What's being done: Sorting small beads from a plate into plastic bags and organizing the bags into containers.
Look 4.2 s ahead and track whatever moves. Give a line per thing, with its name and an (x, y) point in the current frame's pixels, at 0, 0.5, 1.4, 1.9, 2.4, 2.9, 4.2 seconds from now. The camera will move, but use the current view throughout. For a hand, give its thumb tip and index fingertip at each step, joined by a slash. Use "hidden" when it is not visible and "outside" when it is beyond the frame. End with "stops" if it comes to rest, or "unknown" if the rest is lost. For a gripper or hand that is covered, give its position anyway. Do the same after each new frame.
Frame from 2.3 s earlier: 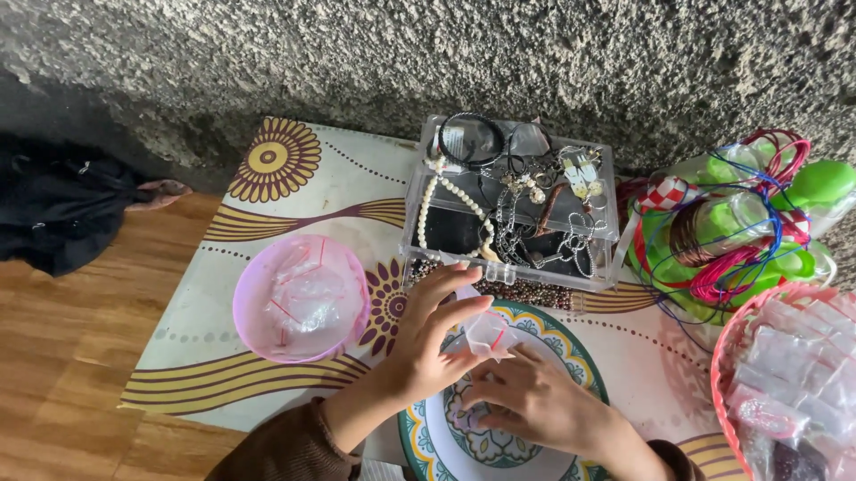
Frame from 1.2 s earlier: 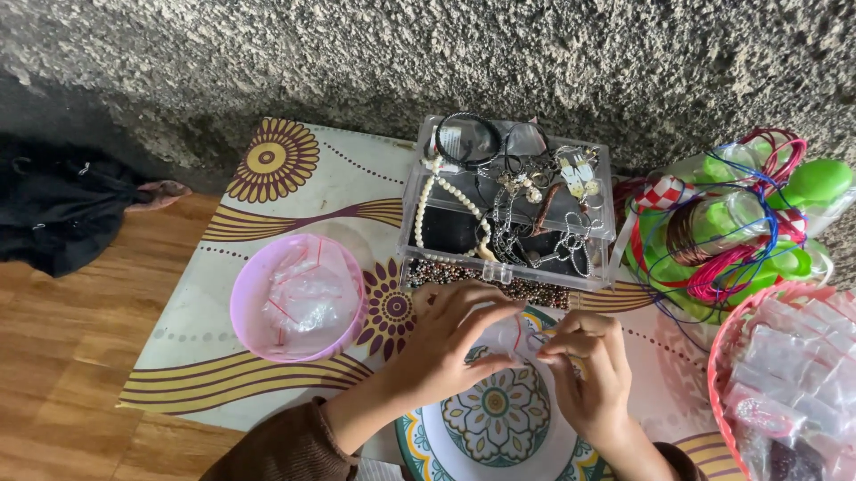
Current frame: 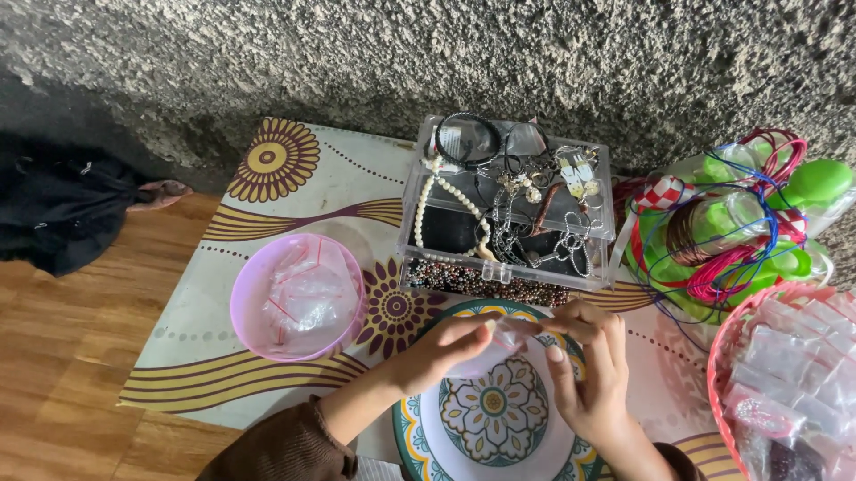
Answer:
small clear zip bag with red seal line: (490, 347) (479, 317) (514, 298) (504, 300) (508, 299) (529, 305) (530, 324)
left hand: (486, 331)/(533, 331) (444, 295)/(506, 279) (506, 340)/(518, 319) (514, 355)/(514, 347) (509, 333)/(514, 320) (514, 335)/(497, 338) (506, 329)/(498, 326)
right hand: (548, 344)/(551, 319) (497, 359)/(507, 348) (531, 349)/(528, 332) (527, 355)/(519, 339) (511, 365)/(521, 323) (511, 361)/(515, 341) (516, 353)/(525, 316)

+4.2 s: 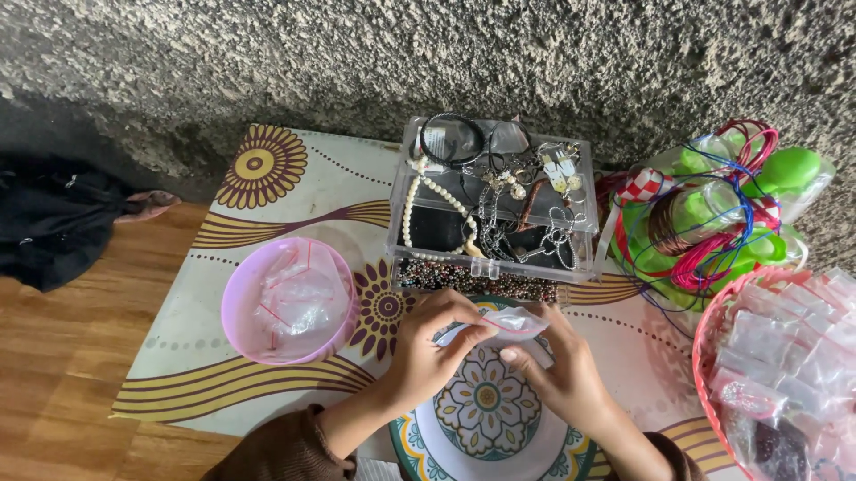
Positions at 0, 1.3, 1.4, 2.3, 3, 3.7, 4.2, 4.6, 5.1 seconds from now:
small clear zip bag with red seal line: (515, 323) (500, 337) (501, 337) (491, 336) (496, 295) (509, 300) (485, 329) (506, 322) (495, 322)
left hand: (491, 329)/(483, 327) (488, 331)/(485, 332) (490, 330)/(485, 329) (507, 346)/(499, 328) (494, 337)/(479, 285) (493, 330)/(498, 315) (496, 331)/(499, 309) (493, 327)/(479, 277) (491, 332)/(497, 293)
right hand: (503, 353)/(511, 316) (510, 350)/(519, 349) (512, 350)/(519, 348) (532, 347)/(536, 344) (501, 351)/(505, 297) (511, 344)/(521, 298) (515, 343)/(511, 330) (524, 335)/(532, 302) (511, 341)/(512, 317)

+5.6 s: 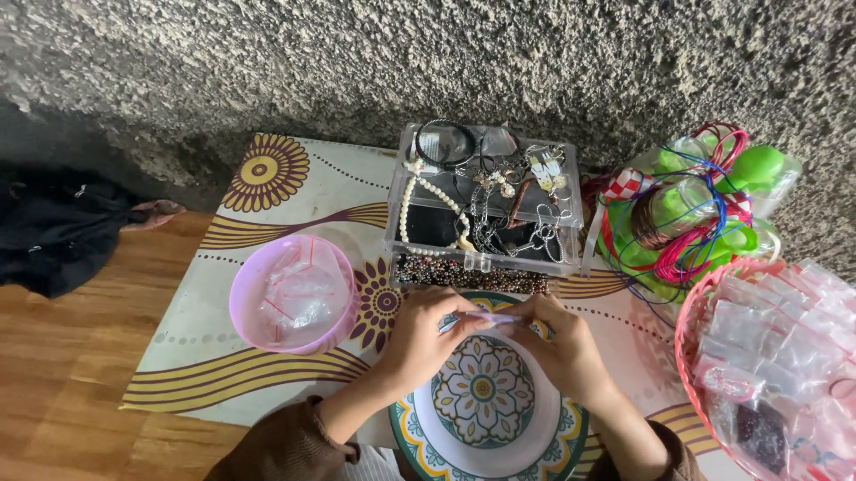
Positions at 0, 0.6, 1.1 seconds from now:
small clear zip bag with red seal line: (492, 319) (582, 355) (818, 404)
left hand: (489, 324)/(482, 315) (580, 360)/(566, 355) (807, 411)/(821, 384)
right hand: (507, 332)/(503, 320) (586, 353)/(592, 355) (828, 418)/(844, 407)

